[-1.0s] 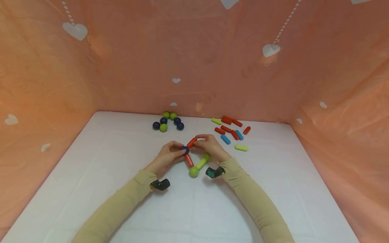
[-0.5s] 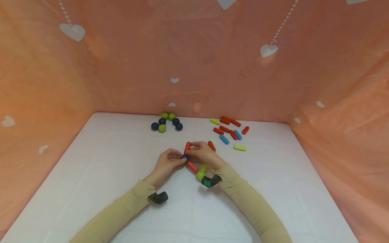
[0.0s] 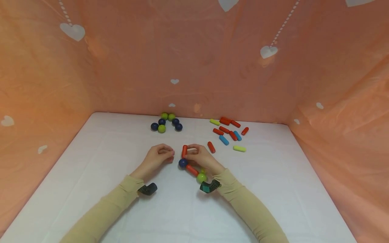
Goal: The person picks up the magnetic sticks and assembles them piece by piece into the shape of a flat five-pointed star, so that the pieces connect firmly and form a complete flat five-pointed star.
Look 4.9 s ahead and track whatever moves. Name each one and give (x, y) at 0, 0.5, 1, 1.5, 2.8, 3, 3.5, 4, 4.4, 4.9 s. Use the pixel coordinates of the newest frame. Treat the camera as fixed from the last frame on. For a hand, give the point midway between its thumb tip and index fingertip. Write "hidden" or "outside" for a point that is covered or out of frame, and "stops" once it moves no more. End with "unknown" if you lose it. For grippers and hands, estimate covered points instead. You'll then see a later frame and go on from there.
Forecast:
green magnetic ball: (162, 129) (162, 128) (168, 131) (177, 138) (184, 142) (184, 141) (186, 142) (185, 143) (187, 144) (189, 144)
red magnetic stick: (211, 147) (211, 147) (211, 147) (211, 147) (211, 147) (211, 147) (211, 147) (211, 145) (209, 143) (202, 143)
left hand: (171, 152) (157, 128) (167, 132) (176, 138) (181, 141) (181, 141) (182, 141) (182, 142) (184, 143) (185, 143)
right hand: (182, 152) (181, 154) (181, 154) (181, 154) (185, 151) (195, 143) (210, 141) (209, 146) (208, 144) (199, 144)

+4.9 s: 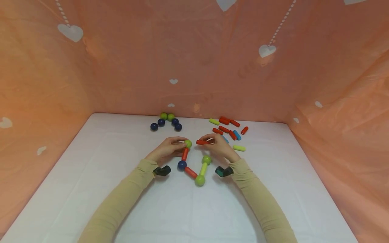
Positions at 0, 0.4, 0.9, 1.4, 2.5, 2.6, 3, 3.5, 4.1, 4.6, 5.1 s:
magnetic stick and ball assembly: (191, 173) (190, 173) (191, 174) (190, 174) (210, 166) stops
green magnetic ball: (188, 144) (189, 144) (189, 145) (186, 146) (181, 166) stops
red magnetic stick: (201, 142) (200, 144) (198, 145) (195, 145) (183, 154) (184, 154) (184, 153) (182, 154) stops
left hand: (185, 143) (186, 143) (186, 144) (184, 145) (181, 161) (181, 160) (182, 157) (180, 156) (172, 146) (151, 123) (158, 130)
right hand: (198, 144) (197, 145) (197, 144) (201, 160) (202, 144) (202, 143) (191, 149) (180, 160) stops

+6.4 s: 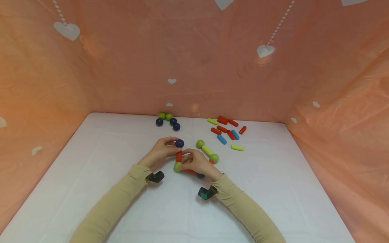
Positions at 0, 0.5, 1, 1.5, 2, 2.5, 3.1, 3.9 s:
magnetic stick and ball assembly: (208, 165) (207, 166) (203, 171) (191, 180) stops
green magnetic ball: (178, 167) (178, 167) (174, 163) (175, 156) stops
red magnetic stick: (179, 156) (179, 154) (179, 151) (184, 148) (185, 147) (185, 147) (185, 147) (183, 150)
dark blue magnetic ball: (180, 144) (180, 144) (182, 141) (190, 141) stops
lime green magnetic stick: (237, 147) (237, 147) (237, 147) (237, 147) (236, 146) (226, 142) (200, 146) (199, 147)
left hand: (178, 145) (178, 147) (178, 146) (183, 144) (184, 144) (185, 145) (184, 144) (189, 141)
right hand: (177, 160) (197, 141) (202, 148) (211, 155) (233, 145) (222, 142) (198, 146) (201, 148)

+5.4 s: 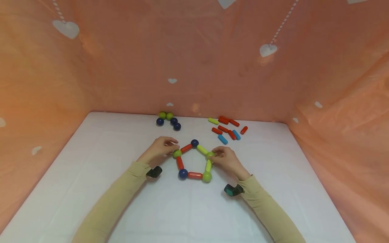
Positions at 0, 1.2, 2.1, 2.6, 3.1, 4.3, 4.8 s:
magnetic stick and ball assembly: (195, 175) (195, 175) (189, 171) (187, 172) (185, 172) stops
light blue magnetic stick: (223, 140) (223, 140) (222, 139) (221, 139) (216, 139) (205, 141) (205, 141)
left hand: (177, 146) (179, 155) (176, 149) stops
right hand: (208, 155) (206, 155) (218, 139) (217, 139) (213, 138) (201, 140) (216, 134)

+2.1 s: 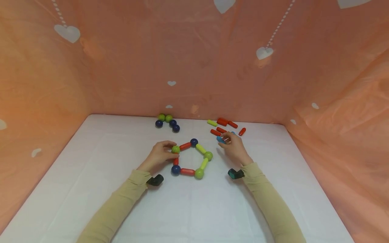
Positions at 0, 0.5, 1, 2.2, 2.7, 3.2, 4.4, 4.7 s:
light blue magnetic stick: (221, 140) (219, 140) (215, 140) (204, 142) stops
red magnetic stick: (230, 136) (230, 136) (230, 136) (230, 136) (231, 136) (231, 135) (231, 143) (232, 144)
red magnetic stick: (221, 130) (221, 130) (221, 130) (221, 130) (221, 130) (221, 130) (224, 138) (224, 139)
right hand: (217, 141) (216, 141) (212, 140) (200, 142) (215, 135) (226, 135) (228, 143) (228, 145)

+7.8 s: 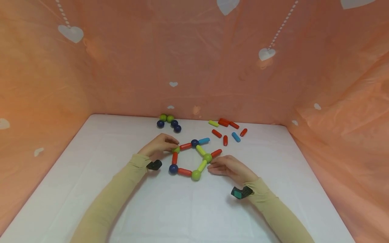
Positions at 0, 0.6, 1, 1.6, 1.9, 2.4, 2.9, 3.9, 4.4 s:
magnetic stick and ball assembly: (185, 172) (203, 175) (215, 171) (218, 167) stops
green magnetic ball: (176, 149) (177, 163) (187, 176) (193, 178) stops
red magnetic stick: (185, 146) (182, 154) (185, 164) (189, 167) stops
dark blue magnetic ball: (194, 144) (186, 146) (184, 155) (184, 158) stops
lime green magnetic stick: (201, 151) (197, 148) (193, 151) stops
light blue magnetic stick: (204, 141) (191, 138) (183, 145) (181, 148) stops
red magnetic stick: (216, 153) (208, 141) (199, 140) (196, 140) stops
dark blue magnetic ball: (177, 128) (177, 128) (177, 128) (177, 128) (177, 128) (178, 129) (178, 129) (179, 139) (179, 139)
dark blue magnetic ball: (174, 124) (174, 124) (174, 124) (174, 124) (174, 124) hidden hidden (170, 128) (163, 131)
left hand: (176, 146) (174, 160) (180, 172) (181, 167) (170, 140) (174, 126) (178, 128) (178, 138) (178, 140)
right hand: (209, 162) (208, 153) (206, 152) (208, 151) (210, 153) (209, 154) (209, 155) (209, 154) (208, 151)

